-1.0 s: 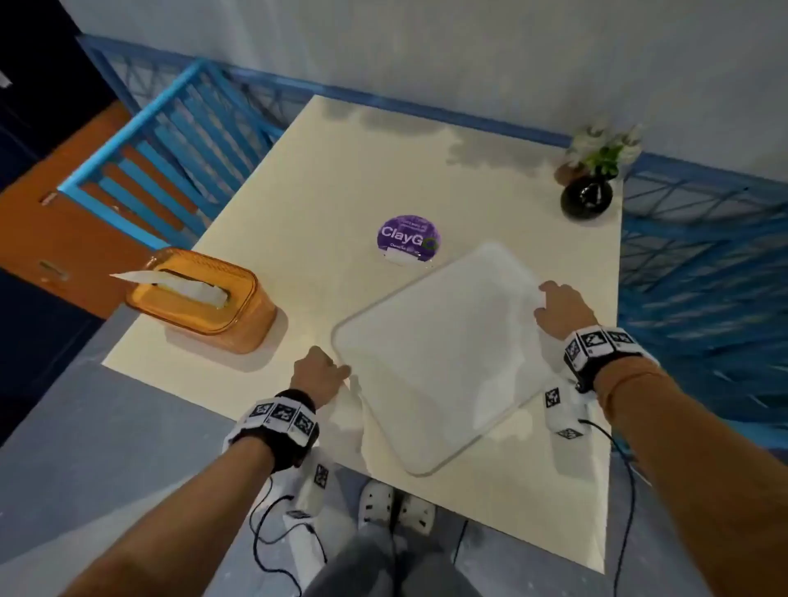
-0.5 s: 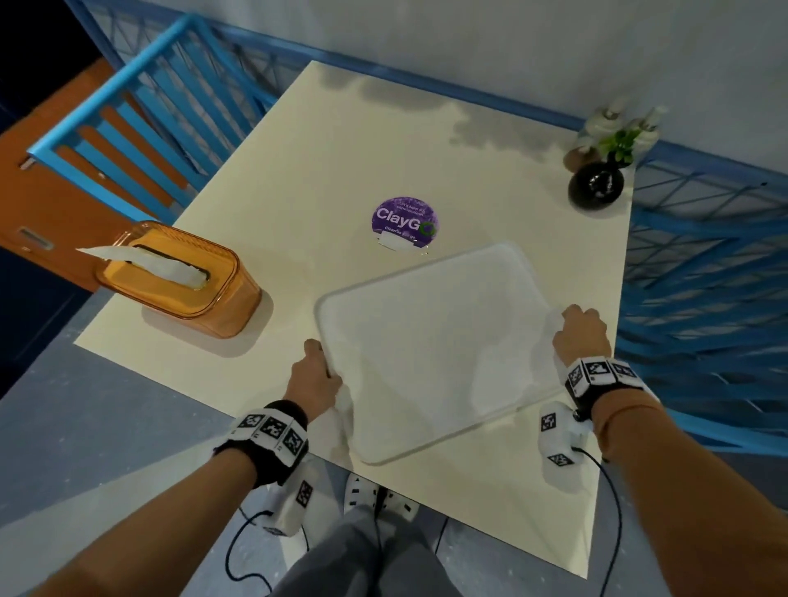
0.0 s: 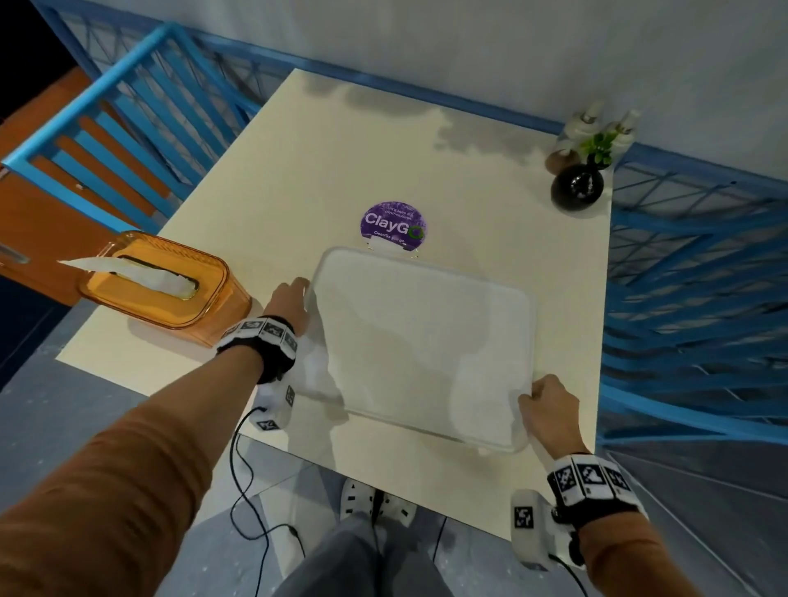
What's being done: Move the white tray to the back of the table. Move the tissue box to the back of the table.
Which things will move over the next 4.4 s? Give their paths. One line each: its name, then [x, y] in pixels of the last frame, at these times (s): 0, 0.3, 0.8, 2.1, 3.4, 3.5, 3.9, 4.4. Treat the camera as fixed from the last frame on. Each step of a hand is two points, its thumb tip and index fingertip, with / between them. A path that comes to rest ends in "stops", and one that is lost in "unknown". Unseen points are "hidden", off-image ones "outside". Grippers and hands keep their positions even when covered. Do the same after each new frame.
white tray: [419, 346] [416, 345] [416, 327] [446, 153] [457, 150] stops
left hand: [301, 304]/[306, 286] [293, 353]/[288, 329] [287, 332]/[291, 321] [353, 155]/[354, 152] [392, 134]/[392, 115] [364, 140]/[367, 120] [110, 174]/[114, 153] [89, 247]/[111, 266]
right hand: [527, 397]/[531, 396] [523, 418]/[530, 415] [518, 401]/[523, 398] [529, 212]/[529, 217] [496, 205]/[489, 201] [468, 214]/[458, 210] [293, 247]/[283, 239] [200, 268]/[232, 281]

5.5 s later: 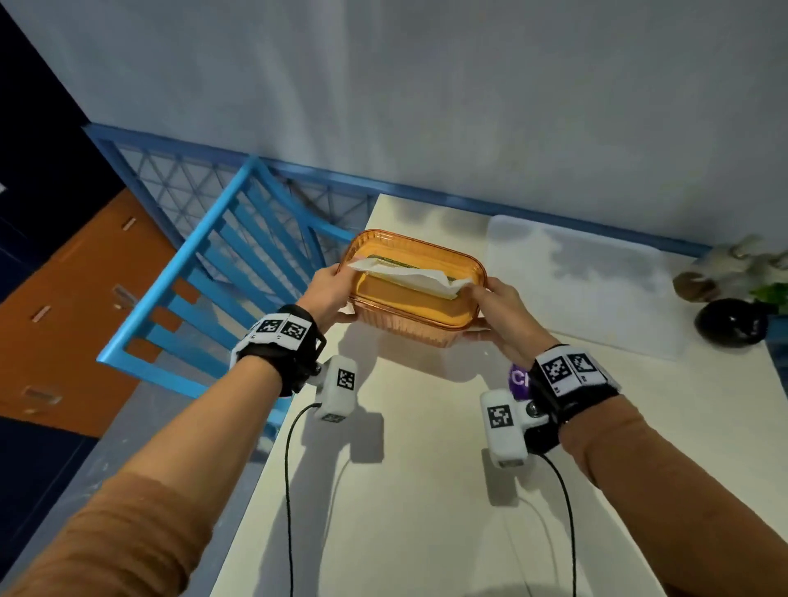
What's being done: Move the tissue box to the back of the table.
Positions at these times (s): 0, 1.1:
orange tissue box: [415, 288] [428, 209]
left hand: [367, 259]/[368, 272] [398, 178]/[393, 192]
right hand: [461, 286]/[459, 280] [463, 191]/[459, 205]

